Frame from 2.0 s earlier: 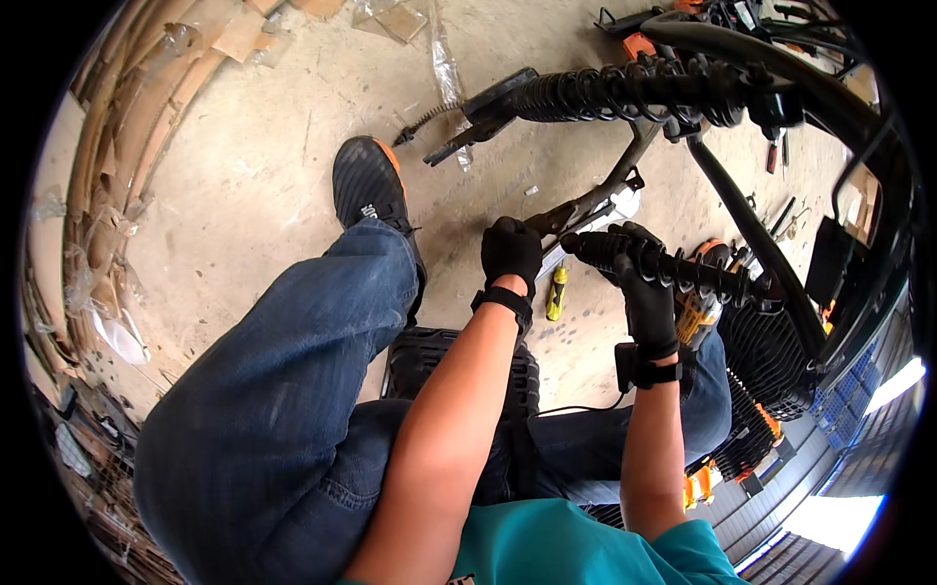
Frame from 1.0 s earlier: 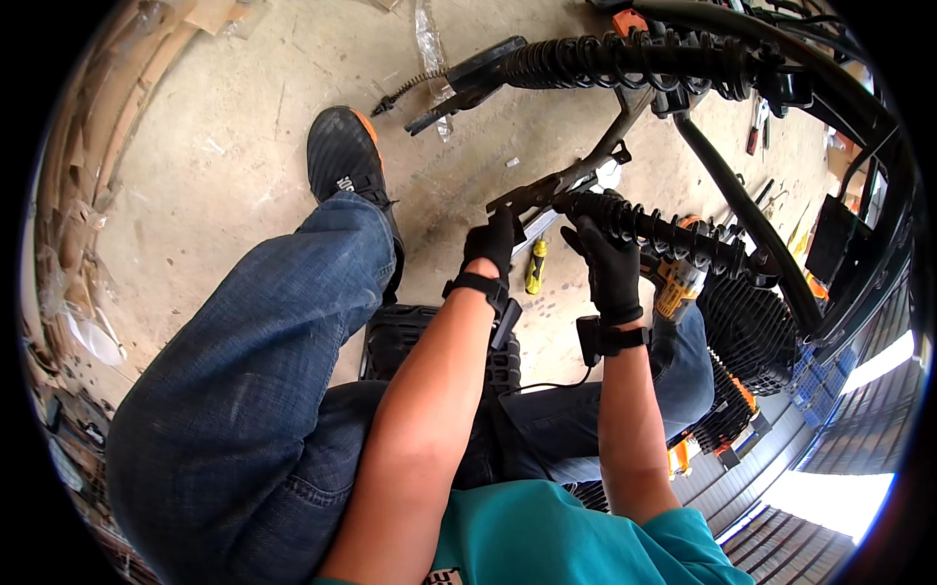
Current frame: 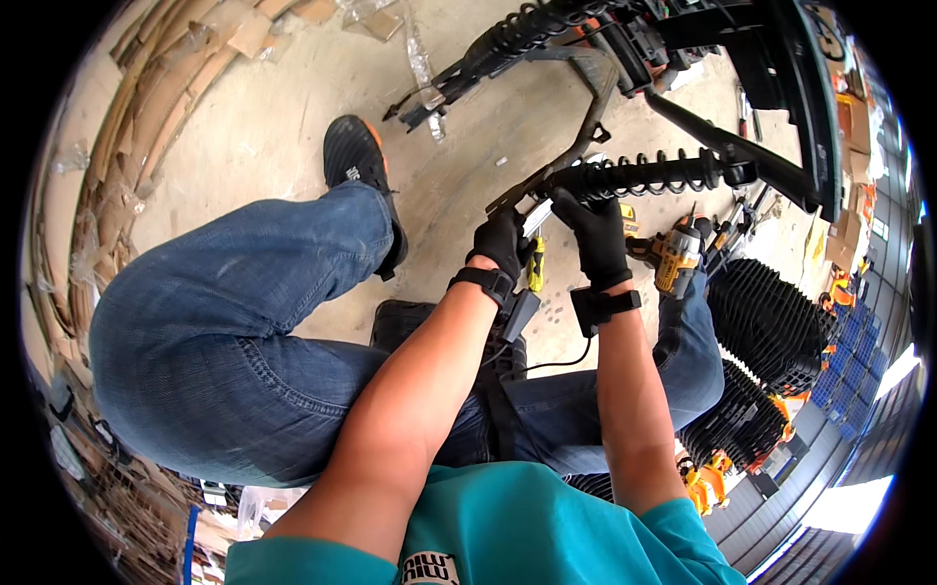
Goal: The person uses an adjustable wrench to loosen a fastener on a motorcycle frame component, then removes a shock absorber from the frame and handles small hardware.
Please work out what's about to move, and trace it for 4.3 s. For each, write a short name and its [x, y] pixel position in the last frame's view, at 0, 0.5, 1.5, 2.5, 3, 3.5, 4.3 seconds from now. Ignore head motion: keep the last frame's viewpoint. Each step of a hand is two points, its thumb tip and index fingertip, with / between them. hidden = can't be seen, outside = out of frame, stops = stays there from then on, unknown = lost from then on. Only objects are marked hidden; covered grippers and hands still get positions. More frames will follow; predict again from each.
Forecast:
black coil-spring shock absorber: [647, 177] [636, 177] [671, 176] [675, 174] [644, 155] [621, 182] [635, 176]
left hand: [513, 203]/[520, 219] [500, 203]/[502, 219] [682, 132]/[681, 118] [688, 141]/[687, 123] [695, 136]/[691, 120] [691, 138]/[689, 122] [694, 139]/[697, 133]
right hand: [560, 196]/[561, 181] [552, 195]/[558, 179] [685, 201]/[699, 166] [671, 193]/[689, 162] [622, 175]/[635, 143] [614, 188]/[604, 168] [610, 171]/[610, 162]

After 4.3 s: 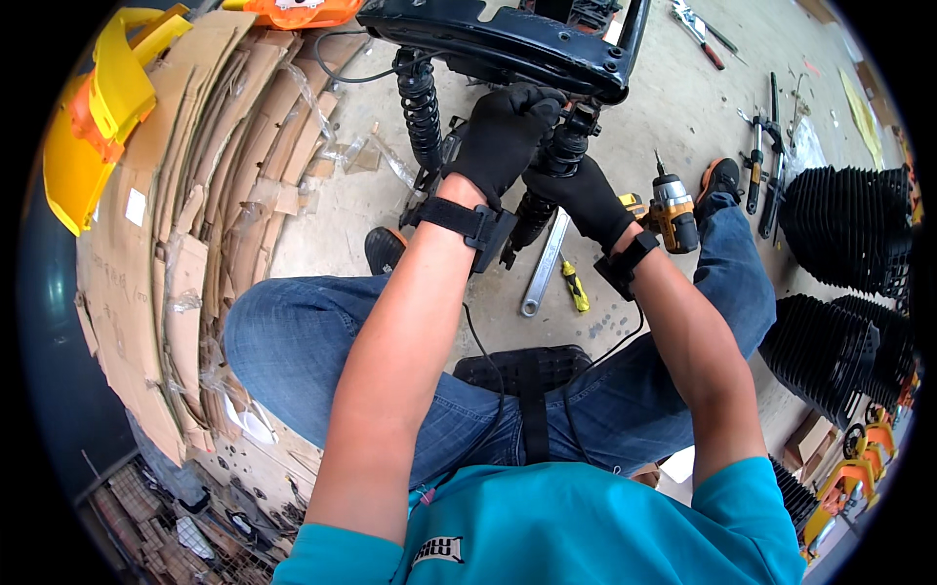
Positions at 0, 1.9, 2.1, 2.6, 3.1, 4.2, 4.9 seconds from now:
black coil-spring shock absorber: [553, 168] [559, 151] stops
right hand: [529, 179]/[534, 171] [600, 136]/[599, 140] [601, 126]/[595, 146] [597, 124]/[584, 142] [594, 140]/[596, 133] [594, 134]/[594, 137] [594, 132]/[591, 141]

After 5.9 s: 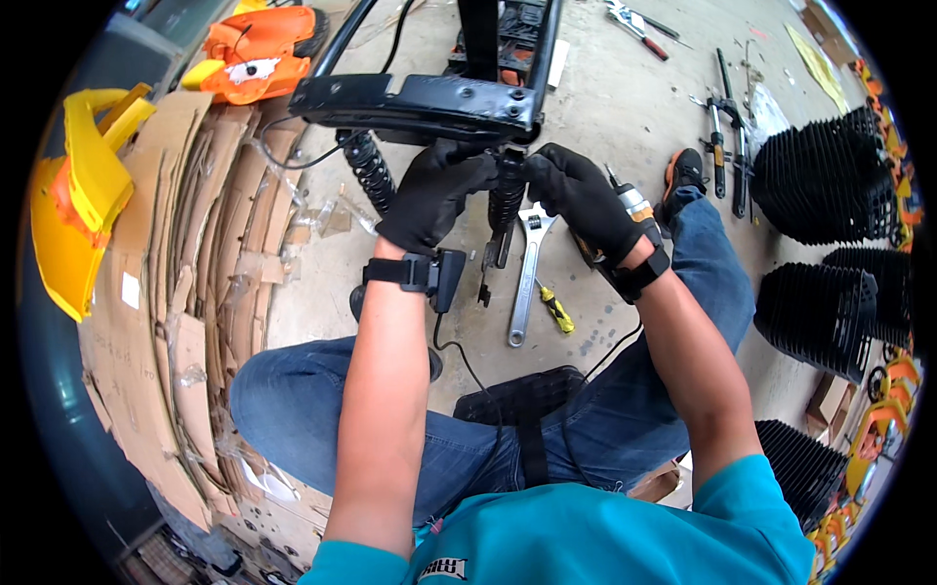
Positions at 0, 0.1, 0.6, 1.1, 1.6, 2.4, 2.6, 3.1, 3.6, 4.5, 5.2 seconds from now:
left hand: [482, 155]/[489, 140] [475, 145]/[487, 145] [477, 155]/[481, 154] [479, 155]/[483, 160] [485, 151]/[487, 156] [483, 151]/[488, 157] [482, 151]/[484, 161] [480, 151]/[483, 163] [484, 149]/[487, 160] [490, 143]/[490, 156] [478, 142]/[479, 153]
right hand: [533, 158]/[530, 182] [531, 159]/[529, 181] [527, 165]/[525, 180] [526, 165]/[525, 178] [525, 160]/[526, 180] [527, 169]/[531, 172] [528, 173]/[531, 163] [529, 171]/[532, 165] [529, 176]/[533, 162] [526, 168]/[530, 171] [527, 176]/[529, 157]

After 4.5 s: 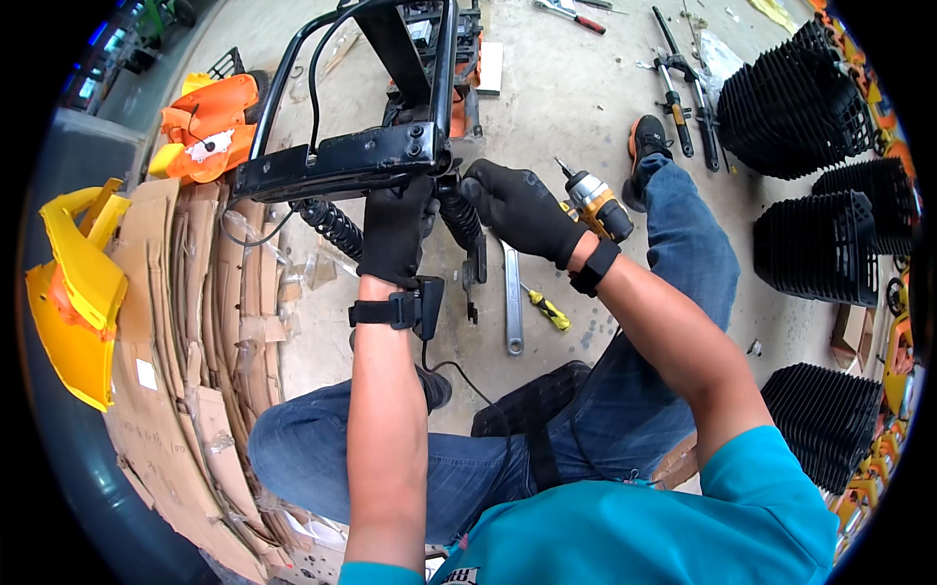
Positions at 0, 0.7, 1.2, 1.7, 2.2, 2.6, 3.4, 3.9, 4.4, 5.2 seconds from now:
left hand: [428, 172]/[431, 185] [418, 175]/[421, 185] [420, 172]/[426, 182] [425, 170]/[429, 172] [412, 214]/[420, 217] [453, 317]/[452, 317] [470, 301]/[469, 303] [458, 297]/[451, 303] [464, 287]/[460, 290] [514, 321]/[507, 317]
right hand: [467, 188]/[473, 189] [468, 196]/[466, 177] [465, 197]/[462, 176] [464, 185]/[471, 184] [495, 217]/[503, 220] [549, 289]/[552, 285] [560, 296]/[562, 294] [539, 261]/[538, 246] [825, 371]/[817, 362] [691, 207]/[695, 205]

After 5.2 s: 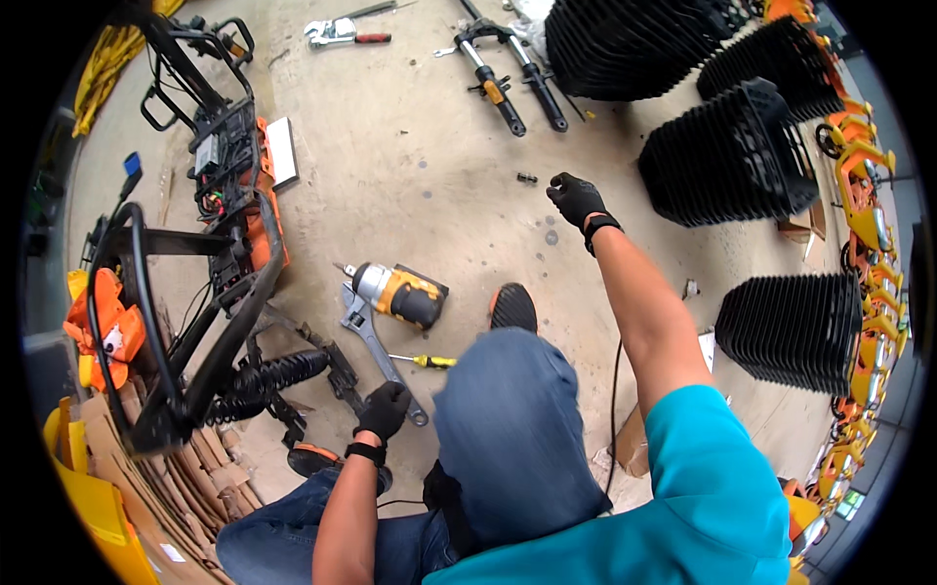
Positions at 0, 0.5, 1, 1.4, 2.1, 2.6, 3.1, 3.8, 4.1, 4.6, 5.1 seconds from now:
dark bolt with nut: [527, 178] [494, 166] [457, 154] [423, 144] [374, 261] hidden hidden hidden hidden hidden [344, 428]
small metal bolt with nut: hidden hidden hidden [432, 122] [394, 222] hidden hidden hidden [373, 388] stops
left hand: [407, 397]/[402, 392] [436, 393]/[436, 384] [427, 384]/[431, 376] [428, 373]/[431, 361] [416, 368]/[419, 371] [316, 402]/[331, 371] [359, 387]/[353, 391] [352, 375]/[355, 369] [358, 389]/[357, 373] [362, 390]/[362, 378] [370, 390]/[364, 372]
right hand: [549, 190]/[556, 182] [481, 171]/[482, 167] [475, 100]/[475, 99] [427, 134]/[433, 132] [398, 207]/[385, 205] [326, 398]/[313, 393] [331, 457]/[311, 448] [353, 390]/[352, 385] [382, 390]/[374, 384] [375, 383]/[366, 378] [376, 386]/[370, 377]

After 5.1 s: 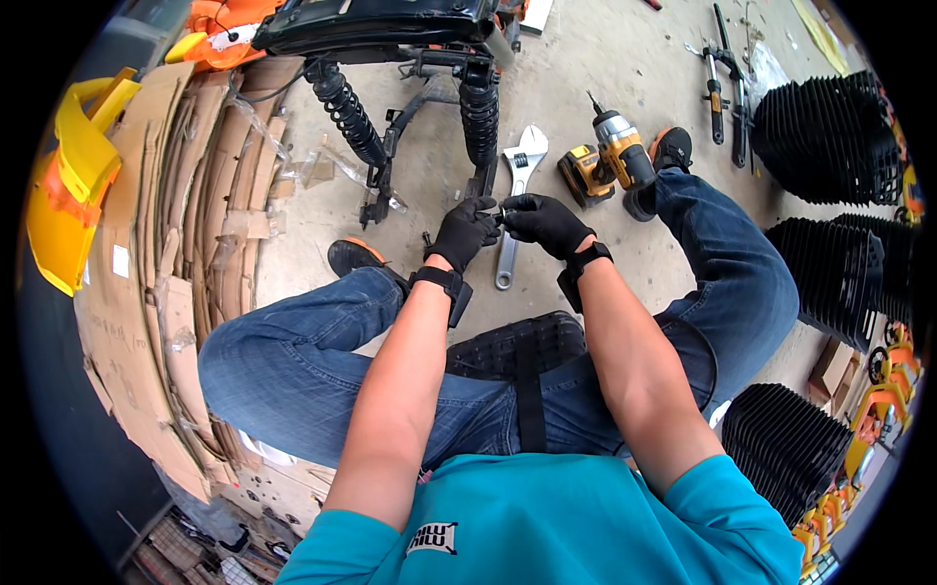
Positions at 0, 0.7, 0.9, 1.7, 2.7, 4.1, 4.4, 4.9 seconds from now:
left hand: [494, 220]/[496, 203] [499, 210]/[504, 197] [495, 207]/[496, 193] [504, 226]/[501, 216] stops
right hand: [509, 217]/[503, 208] [511, 194]/[509, 197] [502, 199]/[494, 209] [512, 218]/[508, 227] stops

